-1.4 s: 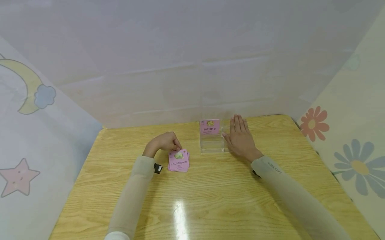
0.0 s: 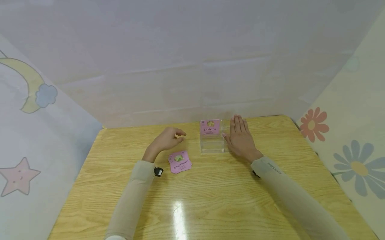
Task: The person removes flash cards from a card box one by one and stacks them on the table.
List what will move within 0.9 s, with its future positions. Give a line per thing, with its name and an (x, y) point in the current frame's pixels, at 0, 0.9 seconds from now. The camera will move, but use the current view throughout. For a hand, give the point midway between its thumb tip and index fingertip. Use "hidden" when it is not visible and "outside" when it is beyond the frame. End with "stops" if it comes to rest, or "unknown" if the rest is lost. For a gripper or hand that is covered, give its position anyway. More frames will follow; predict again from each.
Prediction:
left hand: (189, 138) (197, 128)

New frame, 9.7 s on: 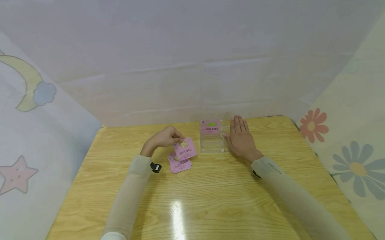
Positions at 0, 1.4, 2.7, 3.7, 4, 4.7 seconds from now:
pink potato flash card: (185, 149) (179, 158) (179, 161) stops
left hand: (187, 141) (181, 150) (183, 151) (183, 146) (185, 142) (194, 133)

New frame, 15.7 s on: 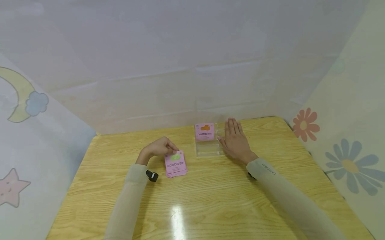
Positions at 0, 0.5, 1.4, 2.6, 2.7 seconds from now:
left hand: (180, 153) (180, 155) (181, 154) (188, 138) (190, 136)

